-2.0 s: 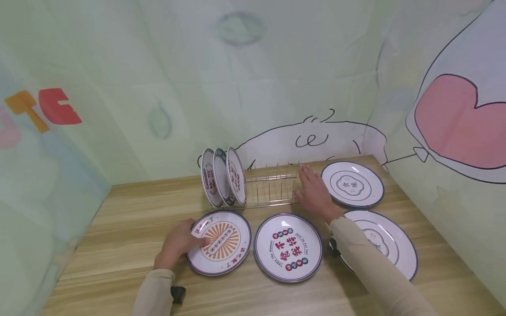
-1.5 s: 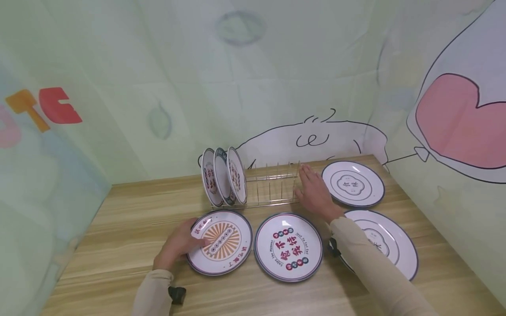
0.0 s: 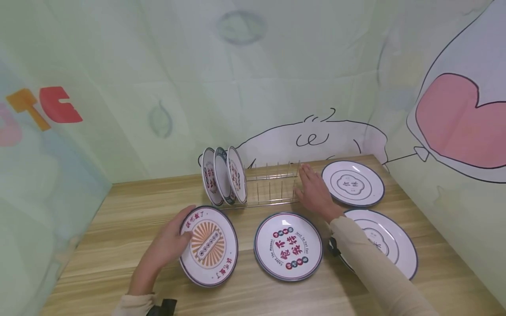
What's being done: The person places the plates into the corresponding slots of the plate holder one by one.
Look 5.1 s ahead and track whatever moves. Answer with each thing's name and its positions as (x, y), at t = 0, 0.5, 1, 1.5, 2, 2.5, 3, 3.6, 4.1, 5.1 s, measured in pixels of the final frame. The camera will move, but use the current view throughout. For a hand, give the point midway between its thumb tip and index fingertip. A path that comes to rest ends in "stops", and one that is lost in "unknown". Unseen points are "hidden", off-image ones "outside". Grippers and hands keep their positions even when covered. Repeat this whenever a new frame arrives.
orange sunburst plate: (209, 245) (209, 248) (220, 248) (236, 242) (244, 233) (249, 226) (250, 215) (250, 204) (251, 194) (253, 182)
left hand: (184, 216) (185, 215) (198, 212) (217, 208) (231, 200) (237, 194) (239, 184) (243, 180) (242, 169) (244, 159)

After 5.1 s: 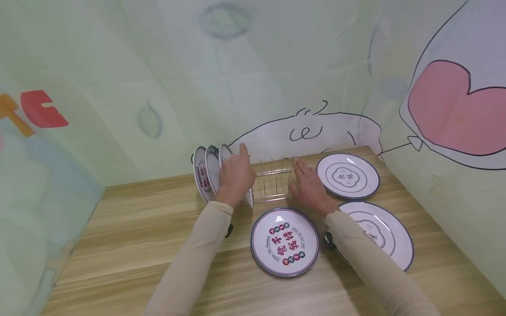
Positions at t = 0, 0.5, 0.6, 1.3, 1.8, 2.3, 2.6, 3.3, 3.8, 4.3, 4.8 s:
left hand: (236, 157) (234, 155) (234, 154) (234, 152) (234, 151) (233, 154) (235, 161) (251, 204) (223, 212) (203, 173) (208, 157)

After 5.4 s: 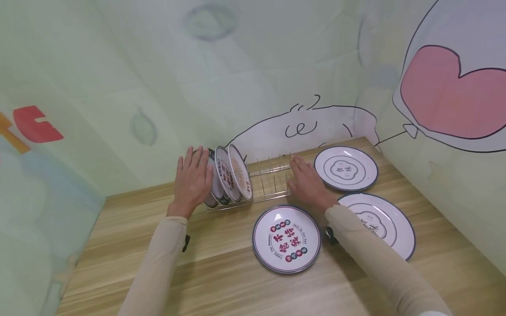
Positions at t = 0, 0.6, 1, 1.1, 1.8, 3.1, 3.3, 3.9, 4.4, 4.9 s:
plate with red characters and red-blue circles: (286, 240) (286, 240) (286, 240) (286, 240) (286, 240) (288, 234) (288, 235) (285, 231) (280, 224) (283, 221)

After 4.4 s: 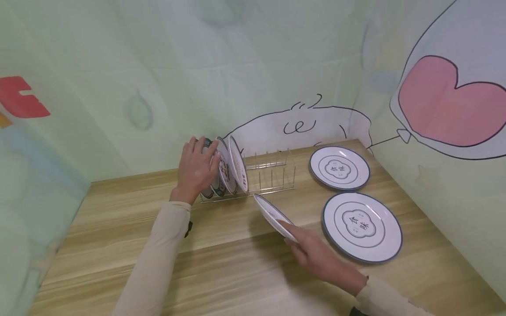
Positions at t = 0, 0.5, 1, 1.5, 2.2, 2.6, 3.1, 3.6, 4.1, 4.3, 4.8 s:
plate with red characters and red-blue circles: (277, 219) (280, 216) (275, 207) (268, 192) (259, 177) (254, 169) (250, 162) stops
right hand: (271, 229) (273, 222) (265, 209) (258, 195) (249, 179) (243, 172) (239, 166) (234, 164) stops

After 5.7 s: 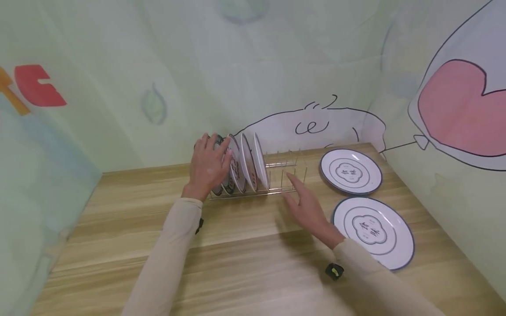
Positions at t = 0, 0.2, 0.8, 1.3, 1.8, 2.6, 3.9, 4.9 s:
white plate with cloud outline: (372, 232) (372, 232) (372, 232) (372, 232) (372, 232) (376, 227) (311, 212) (292, 195)
right hand: (276, 182) (287, 188) (310, 209) (323, 218) (325, 222) (333, 223) (297, 217) (283, 194)

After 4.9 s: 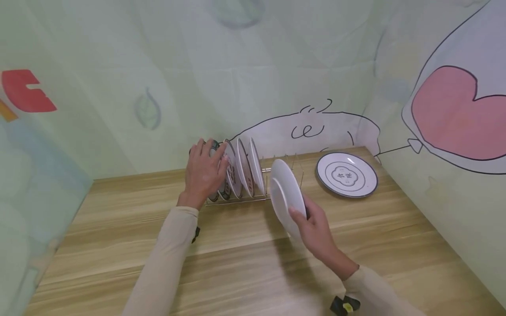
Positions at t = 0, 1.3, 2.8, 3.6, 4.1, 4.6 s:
white plate with cloud outline: (289, 199) (275, 167) (268, 163) stops
right hand: (279, 199) (264, 164) (256, 160) (259, 157) (273, 157) (299, 156)

